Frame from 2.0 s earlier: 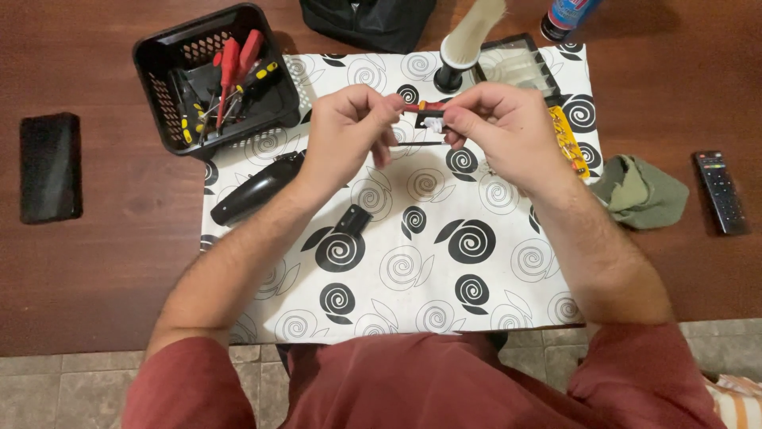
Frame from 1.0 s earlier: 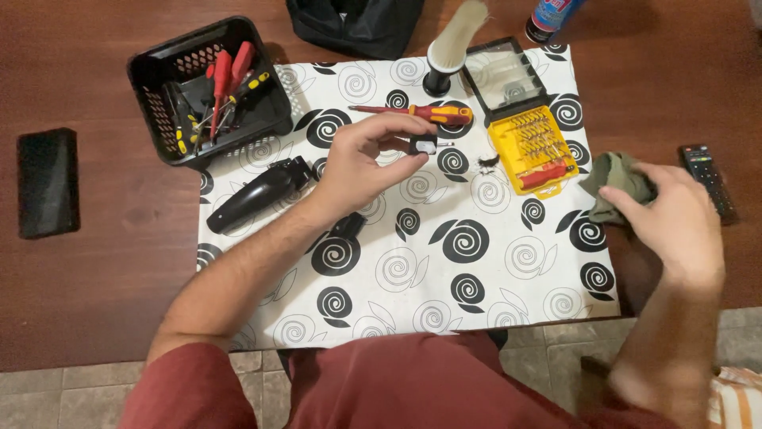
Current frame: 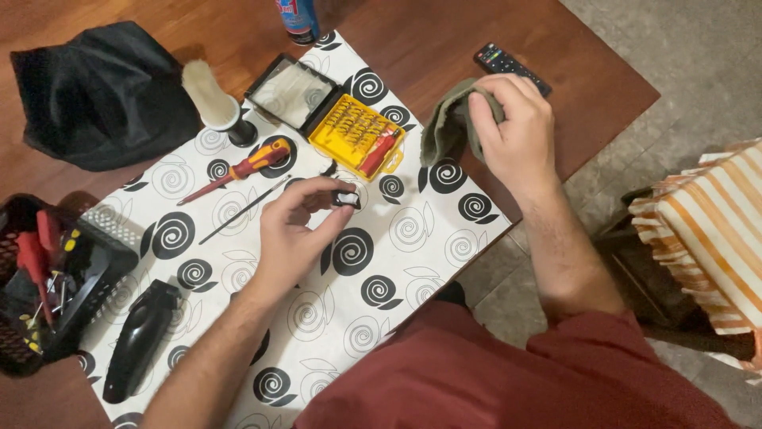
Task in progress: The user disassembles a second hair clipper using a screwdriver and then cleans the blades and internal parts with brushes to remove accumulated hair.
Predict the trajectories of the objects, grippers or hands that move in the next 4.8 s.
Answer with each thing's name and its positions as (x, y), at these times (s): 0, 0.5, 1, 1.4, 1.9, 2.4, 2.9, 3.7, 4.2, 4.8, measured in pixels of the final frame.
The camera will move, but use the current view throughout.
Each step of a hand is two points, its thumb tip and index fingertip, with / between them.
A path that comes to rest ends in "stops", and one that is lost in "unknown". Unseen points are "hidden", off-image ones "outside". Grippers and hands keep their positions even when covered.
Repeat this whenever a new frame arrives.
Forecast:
black and white clipper blade piece: (346, 199) (390, 186) hidden hidden hidden hidden (421, 183) (395, 153) (418, 165) (419, 167)
green cloth: (454, 119) (454, 252) (433, 253) (422, 250) (441, 244) (424, 259) (420, 235) (429, 210) (434, 224) (427, 238)
left hand: (350, 207)/(343, 187) (390, 191)/(389, 165) (430, 188)/(431, 164) (419, 186)/(434, 181) (416, 179)/(421, 159) (426, 196)/(436, 200) (413, 175)/(431, 165) (398, 167)/(379, 132) (423, 183)/(420, 146) (425, 184)/(427, 151)
right hand: (480, 94)/(474, 96) (466, 204)/(462, 205) (438, 178)/(448, 157) (441, 168)/(434, 158) (430, 176)/(425, 169) (430, 159)/(417, 156) (421, 181)/(430, 165) (460, 148)/(462, 138) (422, 166)/(442, 126) (427, 161)/(433, 132)

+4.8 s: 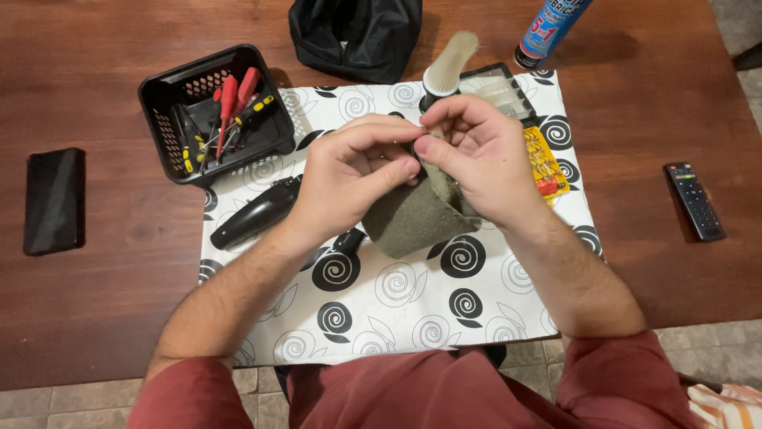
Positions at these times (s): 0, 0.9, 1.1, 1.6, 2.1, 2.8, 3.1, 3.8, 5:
black and white clipper blade piece: (411, 146) (413, 149) (413, 147) (405, 144) (392, 130) (408, 146) (409, 150) (413, 159) (412, 151)
green cloth: (419, 212) (431, 189) (430, 180) (445, 178) (428, 187) (428, 197) (432, 191) (432, 204) (420, 197)
left hand: (417, 163)/(419, 130) (405, 156)/(401, 113) (407, 154)/(406, 145) (413, 158)/(401, 115) (396, 143)/(385, 101) (406, 152)/(399, 136) (399, 162)/(407, 149) (411, 169)/(407, 144) (410, 158)/(409, 142)
right hand: (420, 142)/(426, 114) (435, 148)/(438, 114) (427, 149)/(438, 118) (442, 132)/(449, 115) (427, 141)/(422, 145) (439, 129)/(434, 129) (433, 131)/(430, 133) (444, 128)/(439, 128) (426, 139)/(424, 134)

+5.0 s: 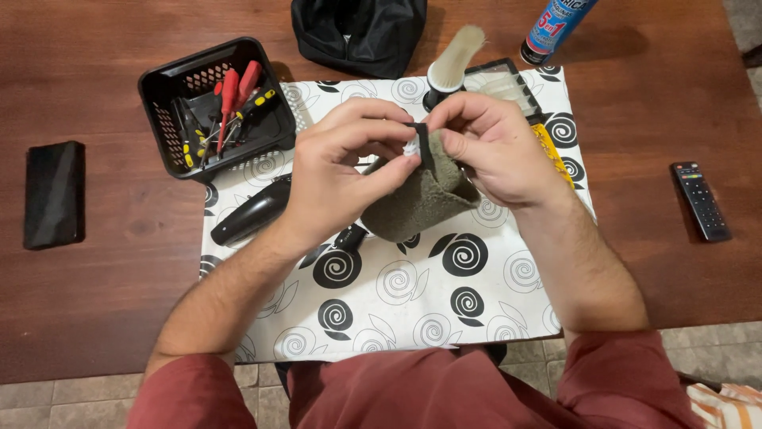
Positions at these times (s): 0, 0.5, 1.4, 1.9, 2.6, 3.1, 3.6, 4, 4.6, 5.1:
black and white clipper blade piece: (418, 145) (410, 140) (406, 135) (425, 156) (425, 146) (370, 171) (245, 248) (232, 252) (347, 204) (354, 201)
green cloth: (425, 193) (423, 201) (432, 185) (441, 201) (451, 198) (476, 196) (437, 164) (392, 125) (605, 210) (605, 210)
left hand: (416, 153)/(415, 136) (414, 153)/(410, 126) (404, 151)/(395, 118) (421, 177)/(422, 142) (420, 166)/(416, 132) (368, 183)/(361, 151) (243, 259)/(224, 240) (227, 261)/(218, 248) (350, 226)/(338, 180) (367, 212)/(366, 173)
right hand: (432, 134)/(430, 129) (429, 126)/(435, 124) (430, 141)/(442, 138) (440, 137)/(449, 133) (435, 149)/(446, 147) (502, 119)/(513, 113) (427, 153)/(422, 135) (387, 183)/(382, 159) (359, 219)/(335, 189) (365, 220)/(355, 202)

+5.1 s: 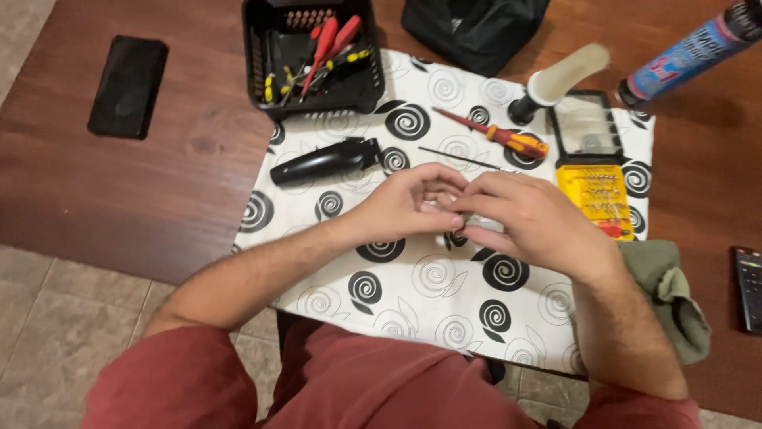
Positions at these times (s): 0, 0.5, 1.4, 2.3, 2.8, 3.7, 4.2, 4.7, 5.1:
black and white clipper blade piece: (452, 207) (481, 230) (534, 162) (546, 157) (538, 163) (546, 164) (545, 163) (545, 168) (537, 167)
black hair clipper body: (325, 161) (371, 153) (486, 159) (555, 179) (552, 183) (574, 175) (595, 172) stops
left hand: (461, 221)/(469, 182) (409, 154)/(401, 127) (448, 147)/(471, 122) (504, 173)/(515, 156) (505, 178)/(516, 160) (509, 185)/(522, 158) (515, 192)/(527, 159) (516, 195)/(528, 164) (515, 195)/(529, 168)
right hand: (460, 230)/(455, 210) (471, 242)/(467, 227) (538, 169)/(552, 148) (552, 154)/(557, 157) (539, 175)/(549, 145) (553, 164)/(575, 141) (555, 154)/(571, 145) (558, 156)/(561, 155) (544, 166)/(551, 154)

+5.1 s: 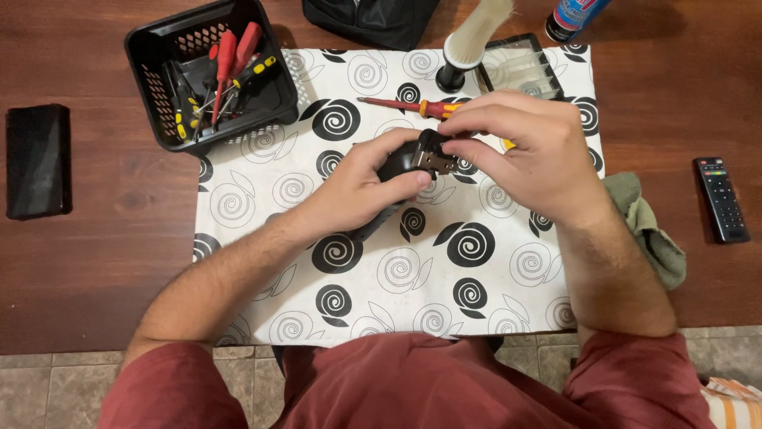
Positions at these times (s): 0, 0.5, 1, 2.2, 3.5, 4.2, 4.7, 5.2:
black and white clipper blade piece: (437, 144) (434, 145) (435, 145) (445, 141) (433, 140) (434, 128) (435, 121) (418, 143)
black hair clipper body: (396, 172) (397, 173) (396, 175) (398, 179) (386, 151) (335, 153) (338, 151) (277, 178)
left hand: (427, 177)/(437, 144) (426, 176)/(435, 146) (427, 177)/(439, 146) (426, 174)/(440, 150) (415, 155)/(420, 108) (318, 177)/(336, 137) (356, 167)/(355, 128) (412, 142)/(412, 129)
right hand: (444, 141)/(445, 128) (442, 141)/(447, 136) (445, 140)/(455, 137) (448, 123)/(449, 107) (432, 133)/(440, 141) (438, 130)/(434, 133) (423, 129)/(425, 112) (409, 153)/(419, 142)

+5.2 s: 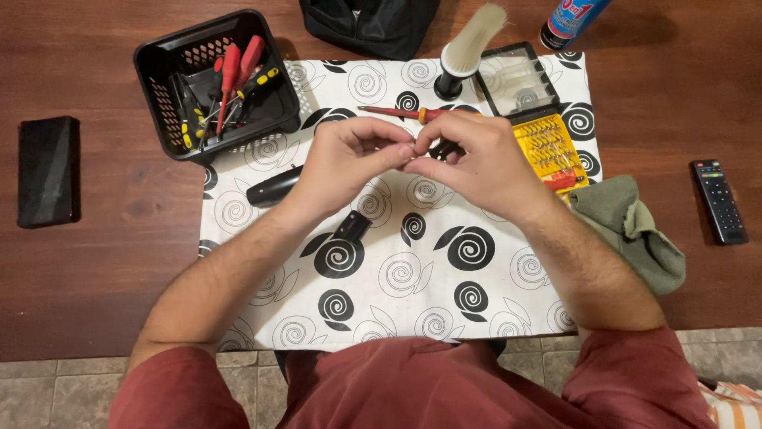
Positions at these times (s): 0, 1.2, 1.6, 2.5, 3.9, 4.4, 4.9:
black and white clipper blade piece: (417, 151) (414, 142) (414, 143) (415, 150) (419, 142) (418, 139) (414, 131)
left hand: (411, 151)/(410, 138) (402, 147)/(408, 143) (398, 143)/(405, 141) (403, 153)/(410, 153) (403, 141)/(409, 132) (406, 140)/(408, 132) (399, 135)/(404, 127)
right hand: (408, 161)/(417, 150) (420, 168)/(419, 121) (415, 175)/(415, 113) (412, 178)/(417, 125) (431, 143)/(432, 133) (430, 138)/(432, 129) (424, 131)/(432, 120)

